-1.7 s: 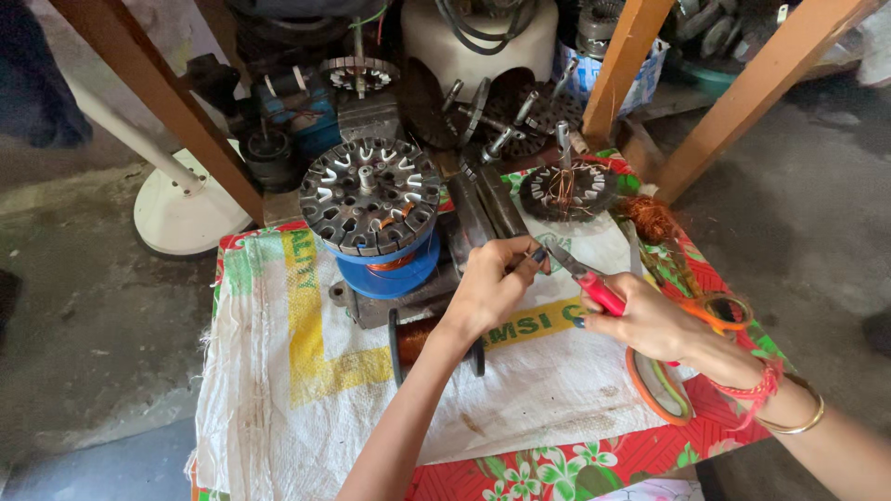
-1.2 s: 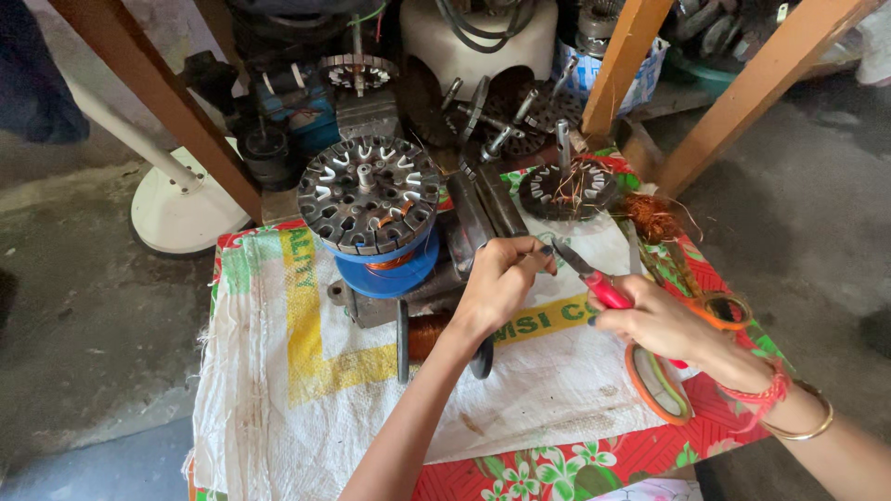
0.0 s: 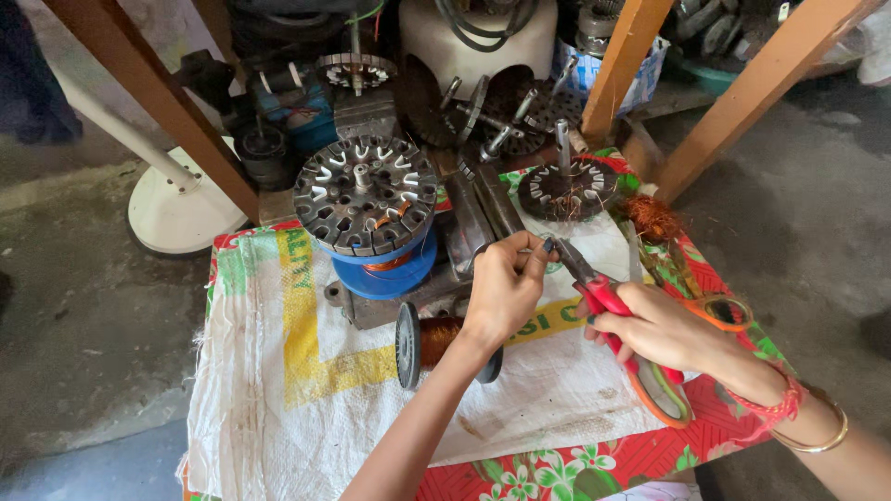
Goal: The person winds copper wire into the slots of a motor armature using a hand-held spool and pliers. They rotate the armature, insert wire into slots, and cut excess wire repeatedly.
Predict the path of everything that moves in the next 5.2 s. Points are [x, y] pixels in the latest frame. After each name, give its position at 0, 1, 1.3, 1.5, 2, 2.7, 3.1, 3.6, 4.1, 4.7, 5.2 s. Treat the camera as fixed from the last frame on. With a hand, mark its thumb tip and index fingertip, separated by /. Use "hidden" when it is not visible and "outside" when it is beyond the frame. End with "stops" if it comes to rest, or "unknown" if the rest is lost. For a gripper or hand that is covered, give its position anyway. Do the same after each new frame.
red-handled cutting pliers: [603, 299] [638, 297] [651, 281] [650, 307] [622, 323] stops
tangled ball of copper wire: [649, 218] [649, 218] [649, 218] [649, 218] [649, 218] [649, 218] [649, 218] [611, 228] [631, 229] [629, 239] [610, 262]
loose copper wire scraps: [569, 188] [569, 188] [569, 188] [569, 188] [569, 188] [585, 186] [567, 167] hidden hidden hidden hidden
left hand: [544, 249]/[549, 261] [533, 258]/[530, 279] [523, 275]/[518, 297] [531, 283]/[524, 299] [531, 282]/[530, 294] [541, 289]/[536, 304] [544, 287]/[539, 297] [570, 293]/[559, 250] [583, 265]/[595, 208] outside [559, 66]/[549, 52]
right hand: [590, 319]/[597, 330] [612, 304]/[630, 311] [643, 313]/[659, 313] [652, 327]/[657, 311] [599, 258]/[595, 213] [594, 153]/[593, 154] [593, 131]/[576, 133] [645, 231]/[616, 202] [637, 252]/[631, 210] [635, 259]/[636, 226] [543, 118]/[509, 50]

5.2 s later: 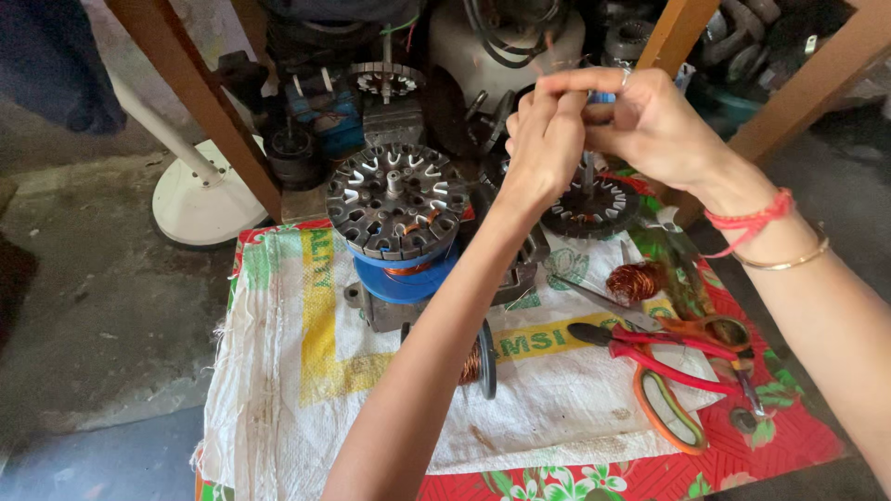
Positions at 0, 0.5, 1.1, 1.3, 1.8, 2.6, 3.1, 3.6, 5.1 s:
grey spool of copper wire: [469, 362] [469, 362] [469, 362] [443, 353] [432, 115] [446, 137] [470, 149] [520, 271] [340, 116]
left hand: [585, 86]/[576, 71] [618, 268]/[610, 199] [437, 420]/[434, 315] [431, 397]/[436, 319] [427, 175]/[378, 84] [437, 191]/[392, 121] [468, 198]/[415, 133] [479, 309]/[524, 186] [377, 187]/[261, 124]
right hand: [568, 135]/[539, 68] [551, 11]/[560, 2] [632, 131]/[615, 114] [561, 264]/[536, 239] [620, 154]/[594, 108] [728, 81]/[720, 58] [558, 211]/[548, 228] [563, 209]/[570, 234] [660, 272]/[642, 282]

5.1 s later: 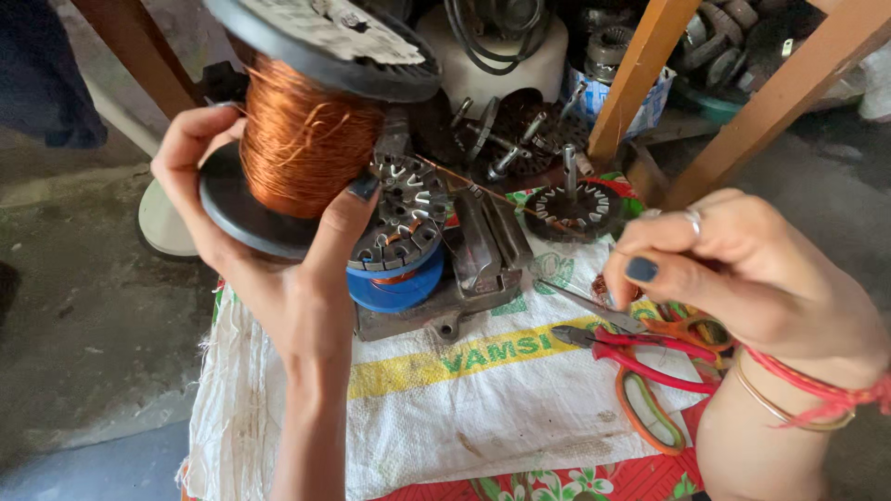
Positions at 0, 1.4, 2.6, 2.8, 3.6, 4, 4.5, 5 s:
grey spool of copper wire: [312, 132] [492, 185] [510, 225] [490, 203] [464, 237] [469, 383] [461, 332] [455, 350]
left hand: [358, 197]/[239, 138] [468, 201]/[468, 183] [508, 249]/[469, 206] [479, 225]/[462, 177] [459, 261]/[448, 188] [466, 398]/[447, 320] [468, 318]/[403, 302] [439, 328]/[411, 333]
right hand: [642, 276]/[625, 286] [748, 301]/[694, 287] [593, 291]/[582, 309] [553, 283]/[536, 290] [530, 265]/[536, 287] [516, 317]/[521, 313] [512, 319]/[490, 320] [486, 329]/[470, 324]

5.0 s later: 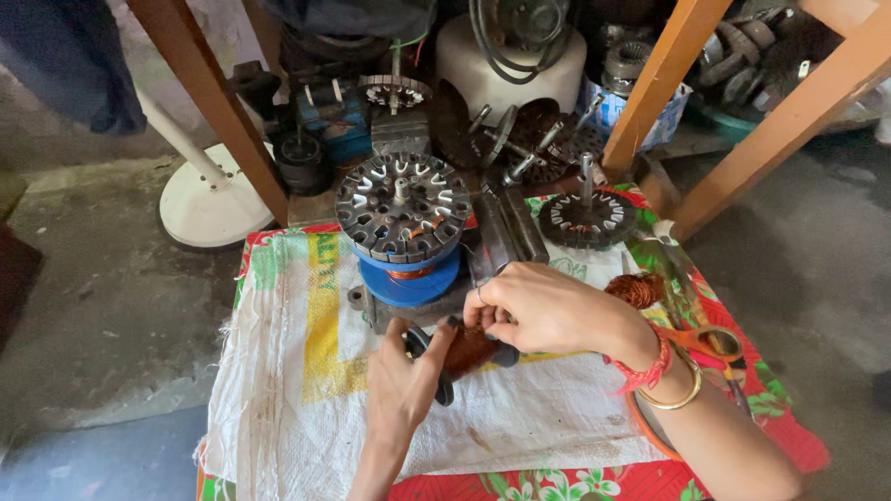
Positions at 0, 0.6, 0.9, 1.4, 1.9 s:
grey spool of copper wire: [464, 351] [461, 351] [471, 359] [477, 364] [476, 355]
left hand: [449, 328]/[420, 332] [424, 321]/[453, 344] [431, 322]/[434, 354] [493, 379]/[473, 325] [500, 398]/[469, 321]
right hand: [496, 330]/[479, 325] [511, 374]/[493, 349] [533, 391]/[517, 369] [549, 391]/[534, 366] [517, 409]/[511, 395]

